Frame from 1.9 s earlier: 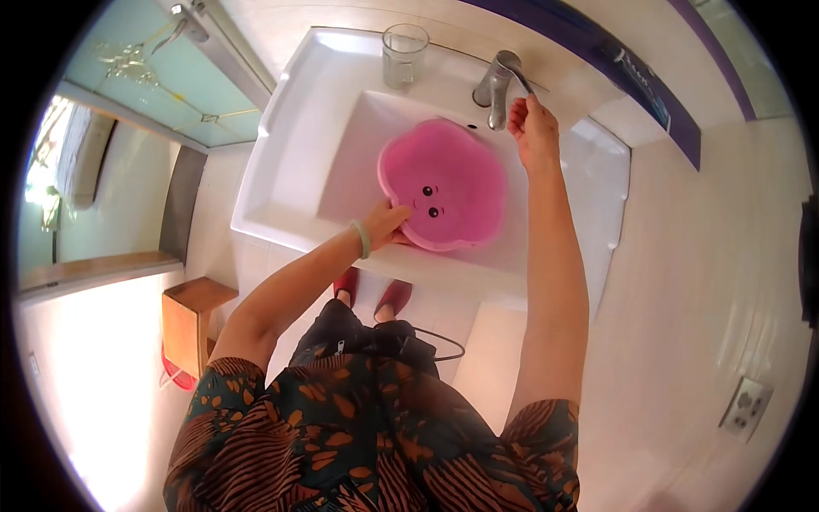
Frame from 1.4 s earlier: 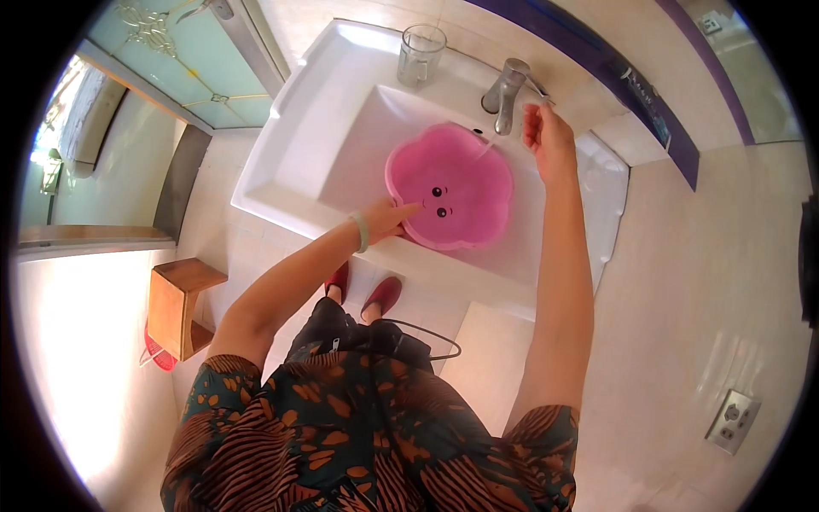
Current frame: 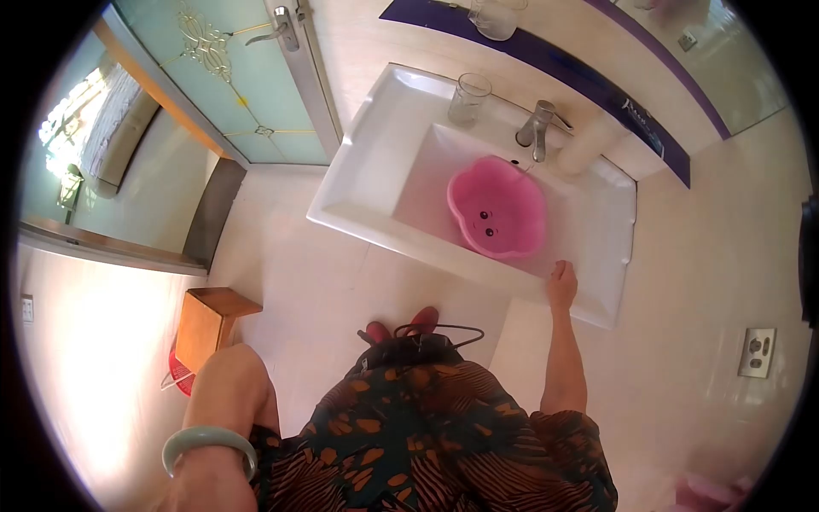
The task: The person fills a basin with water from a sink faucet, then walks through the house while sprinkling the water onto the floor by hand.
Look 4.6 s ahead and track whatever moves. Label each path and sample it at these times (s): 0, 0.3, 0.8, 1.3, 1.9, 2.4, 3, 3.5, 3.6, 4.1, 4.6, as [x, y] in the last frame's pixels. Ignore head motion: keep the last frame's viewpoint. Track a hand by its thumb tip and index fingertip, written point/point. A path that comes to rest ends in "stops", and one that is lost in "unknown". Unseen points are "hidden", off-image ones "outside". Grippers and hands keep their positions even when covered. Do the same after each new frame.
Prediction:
right hand: [559, 263]/[556, 265] [558, 263]/[556, 264] [559, 264]/[557, 266] [559, 262]/[557, 265] [560, 267]/[559, 270] [556, 264]/[554, 265] [579, 149]/[578, 151] [565, 121]/[561, 132] [564, 121]/[561, 132] [570, 123]/[564, 135] [571, 120]/[567, 135]

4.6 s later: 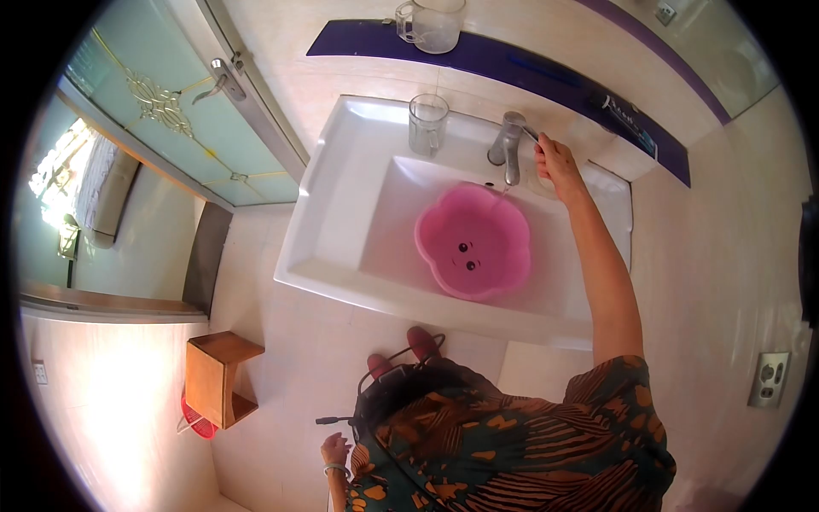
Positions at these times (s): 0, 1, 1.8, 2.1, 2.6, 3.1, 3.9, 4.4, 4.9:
left hand: [341, 437]/[340, 432] [335, 434]/[336, 430] [326, 439]/[327, 434] [328, 442]/[329, 436] [324, 436]/[325, 431] [326, 437]/[327, 431] [328, 446]/[328, 442] [335, 447]/[335, 441] [337, 450]/[338, 443]
right hand: [542, 133]/[539, 152] [577, 165]/[562, 168] unknown

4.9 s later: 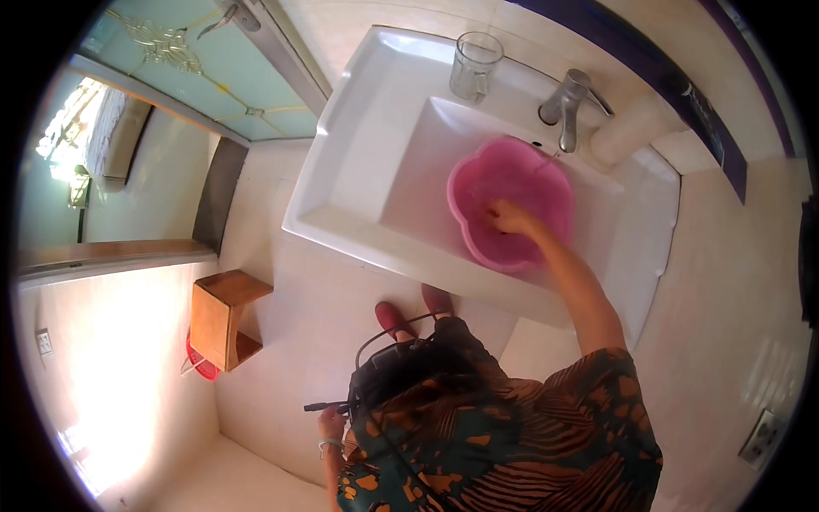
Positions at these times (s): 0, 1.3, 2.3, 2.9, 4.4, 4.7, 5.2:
right hand: [491, 212]/[487, 206] [495, 238]/[491, 235] [482, 220]/[478, 216] [495, 212]/[494, 207] [480, 194]/[479, 188] [495, 182]/[493, 177] [481, 212]/[476, 199]

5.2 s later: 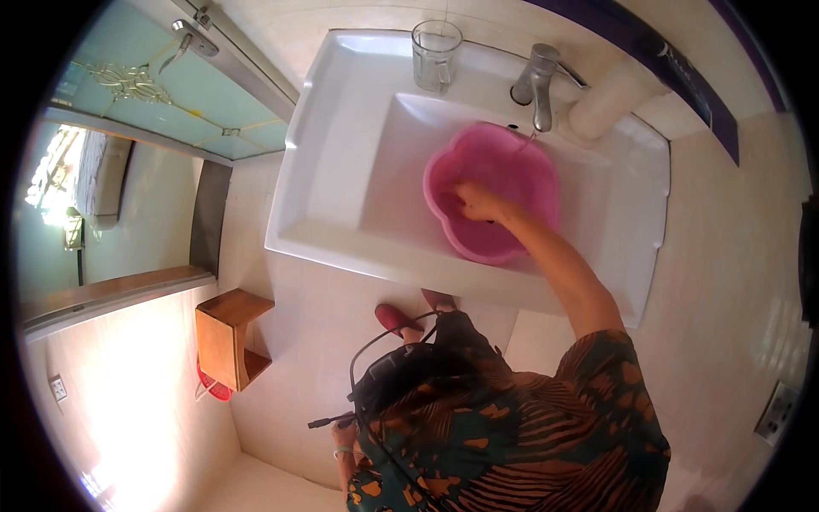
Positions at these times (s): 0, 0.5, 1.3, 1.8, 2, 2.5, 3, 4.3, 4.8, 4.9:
right hand: [463, 205]/[457, 191] [493, 195]/[494, 181] [490, 228]/[489, 222] [503, 198]/[502, 194] [481, 223]/[475, 221] [490, 190]/[493, 185] [464, 217]/[461, 208] [488, 187]/[489, 175] [481, 206]/[477, 196] [484, 205]/[481, 195]

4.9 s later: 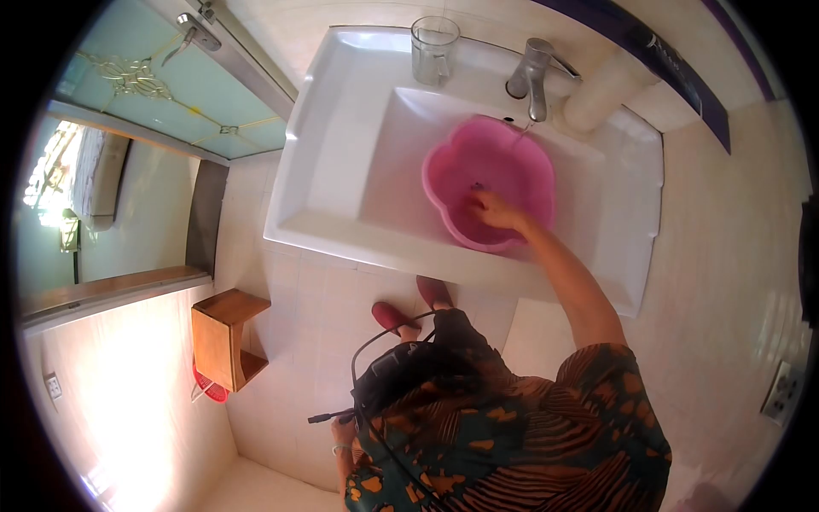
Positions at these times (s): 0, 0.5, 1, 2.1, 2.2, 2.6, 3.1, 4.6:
left hand: [354, 417]/[351, 414] [353, 418]/[352, 413] [352, 418]/[351, 414] [354, 418]/[352, 411] [355, 417]/[354, 412] [354, 417]/[353, 411] [347, 409]/[344, 401] [463, 193]/[467, 194]
right hand: [481, 196]/[479, 187] [487, 182]/[489, 174] [475, 194]/[472, 184] [475, 195]/[473, 186] [466, 211]/[460, 204] [474, 212]/[466, 203] [469, 203]/[469, 192] [566, 206]/[558, 200]

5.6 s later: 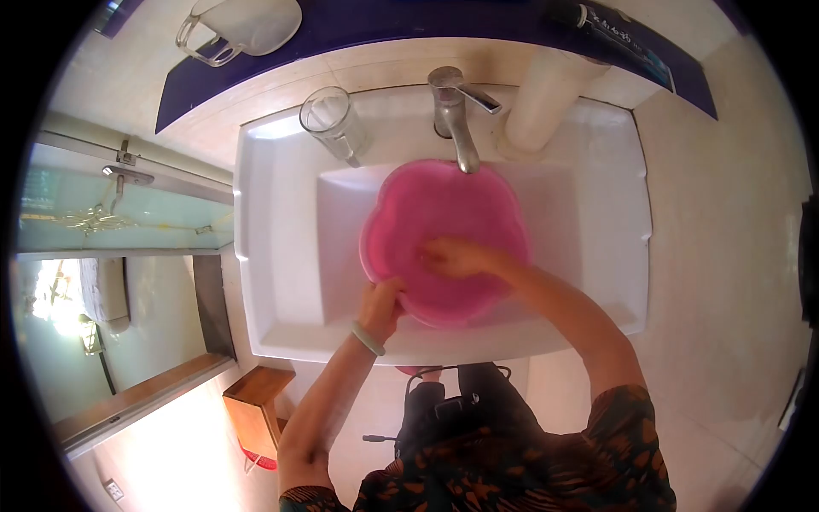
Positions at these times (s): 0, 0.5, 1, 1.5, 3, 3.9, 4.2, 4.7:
pink flower-shaped basin: [444, 242] [443, 242] [440, 245] [439, 246] [250, 378] [204, 444] [181, 423] [134, 366]
chrome faucet lever: [476, 95] [476, 95] [476, 95] [468, 90] [445, 94] [445, 94] [445, 94] hidden
left hand: [404, 287]/[407, 277] [400, 284]/[405, 277] [397, 284]/[402, 282] [399, 294]/[401, 287] [250, 447]/[250, 439] [220, 473]/[220, 463] [187, 444]/[190, 436] [136, 390]/[137, 384]
right hand: [434, 256]/[427, 251] [456, 245]/[452, 239] [479, 243]/[473, 231] [494, 144]/[486, 107] [432, 270]/[424, 233] [179, 302]/[168, 290] [142, 298]/[137, 295] [199, 305]/[203, 302]

